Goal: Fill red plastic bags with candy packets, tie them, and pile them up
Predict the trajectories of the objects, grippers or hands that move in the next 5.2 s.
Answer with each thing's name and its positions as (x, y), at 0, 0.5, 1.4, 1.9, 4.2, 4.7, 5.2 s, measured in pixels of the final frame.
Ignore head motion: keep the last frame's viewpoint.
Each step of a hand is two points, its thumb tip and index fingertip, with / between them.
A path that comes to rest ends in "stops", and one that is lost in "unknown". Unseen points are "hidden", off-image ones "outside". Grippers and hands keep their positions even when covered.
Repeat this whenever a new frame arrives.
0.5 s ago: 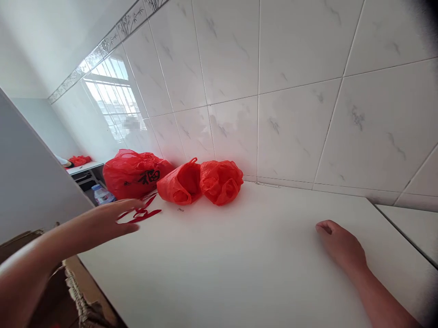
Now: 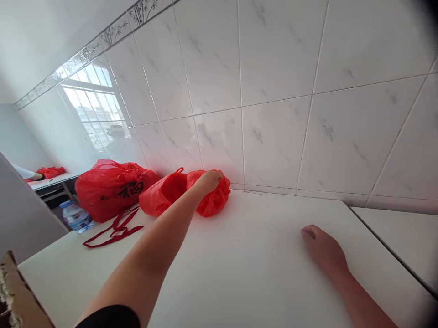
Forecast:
small red plastic bag: hidden hidden (191, 157) (179, 154) (293, 247) (271, 236) (281, 248)
bundle of red plastic bags: (211, 194) (209, 195) (200, 185) (200, 194) (196, 205) stops
left hand: (223, 181)/(222, 180) (222, 171)/(219, 167) (186, 141)/(187, 142) (169, 132)/(174, 132) (266, 250)/(267, 248) (251, 249)/(253, 240) (233, 223)/(239, 225)
right hand: (306, 232)/(303, 236) (307, 231)/(305, 234) (307, 232)/(304, 235) (307, 231)/(305, 235) (311, 229)/(313, 231) (295, 249)/(289, 240) (310, 250)/(319, 256)

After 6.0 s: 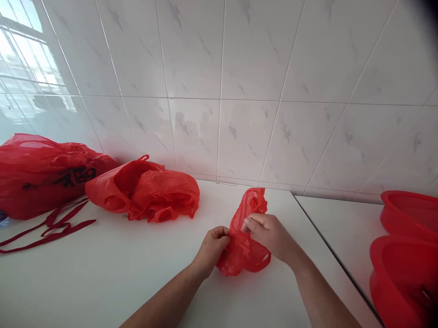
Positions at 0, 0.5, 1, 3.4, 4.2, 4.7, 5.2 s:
small red plastic bag: (245, 239) (239, 225) (251, 226) (247, 238) (249, 234) stops
red candy packets with round white label: hidden hidden hidden (261, 235) (246, 239) stops
red and dark brown candy packets: hidden hidden hidden (432, 301) (432, 301) outside outside
left hand: (229, 244)/(233, 241) (199, 215)/(199, 213) (227, 238)/(225, 212) (233, 253)/(238, 237) (237, 247)/(235, 245) (238, 251)/(236, 243) (235, 250)/(232, 249)
right hand: (247, 220)/(250, 235) (261, 235)/(260, 229) (251, 238)/(245, 231) (270, 244)/(257, 239) unknown

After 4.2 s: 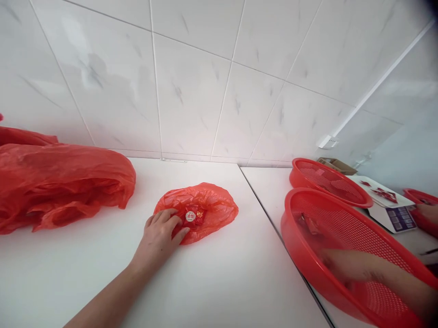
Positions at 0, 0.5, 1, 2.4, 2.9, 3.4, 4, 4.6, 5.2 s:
small red plastic bag: (198, 211) (197, 212) (201, 212) (202, 213) (202, 212) (202, 214) (194, 215) (192, 199) (186, 214)
red and dark brown candy packets: (308, 223) (313, 211) (318, 199) (208, 204) (208, 204) (208, 204) (208, 204) hidden hidden
left hand: (185, 229)/(183, 227) (186, 232)/(184, 224) (183, 232)/(180, 232) (183, 233)/(179, 237) (183, 232)/(178, 236) (185, 230)/(180, 230) (162, 216)/(167, 216) (122, 166)/(123, 172) (118, 174)/(115, 166)

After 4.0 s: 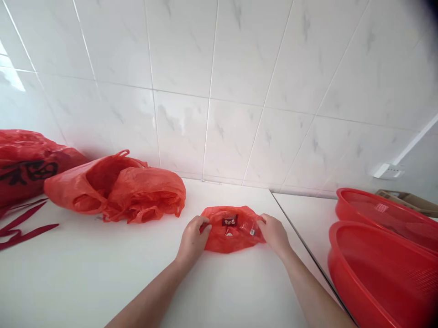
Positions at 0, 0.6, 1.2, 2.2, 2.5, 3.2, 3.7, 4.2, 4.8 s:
small red plastic bag: (231, 230) (234, 213) (232, 223) (240, 241) (242, 239) (237, 236) (236, 225) (234, 229) (237, 224)
left hand: (208, 225)/(211, 226) (196, 183)/(194, 187) (197, 188)/(193, 183) (242, 211)/(243, 198) (232, 205)/(232, 208) (229, 201)/(226, 207) (211, 230)/(210, 232) (210, 243)/(206, 231) (212, 208)/(215, 219)
right hand: (259, 221)/(258, 226) (275, 201)/(274, 191) (271, 202)/(262, 199) (234, 199)/(237, 204) (244, 198)/(240, 202) (239, 204)/(231, 196) (256, 196)/(252, 195) (252, 208)/(244, 206) (252, 194)/(245, 196)

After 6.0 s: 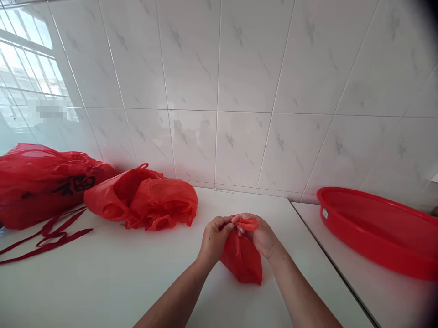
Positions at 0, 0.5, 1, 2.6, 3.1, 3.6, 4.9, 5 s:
left hand: (233, 224)/(238, 222) (230, 229)/(231, 234) (229, 240)/(229, 241) unknown
right hand: (242, 219)/(236, 223) (238, 228)/(233, 226) (238, 225)/(236, 223) (256, 222)/(257, 224) (256, 224)/(256, 225) (256, 223)/(255, 226) (261, 223)/(259, 221) (263, 223)/(262, 221)

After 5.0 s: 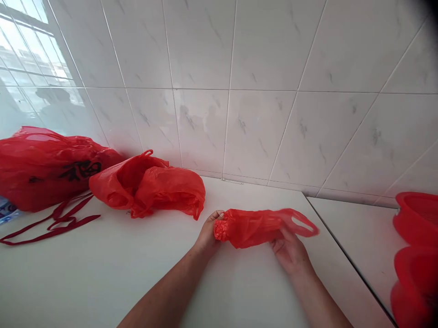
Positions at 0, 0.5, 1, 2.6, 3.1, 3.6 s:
small red plastic bag: (256, 227) (261, 227) (259, 231) (270, 248) (269, 238) (286, 241)
left hand: (228, 217)/(226, 221) (232, 223)/(230, 216) (227, 220)/(225, 210) (233, 213)/(233, 220) (266, 265)/(269, 255) (247, 237)/(243, 241)
right hand: (279, 221)/(277, 218) (286, 221)/(285, 219) (294, 224)/(296, 227) (254, 236)/(252, 243) unknown

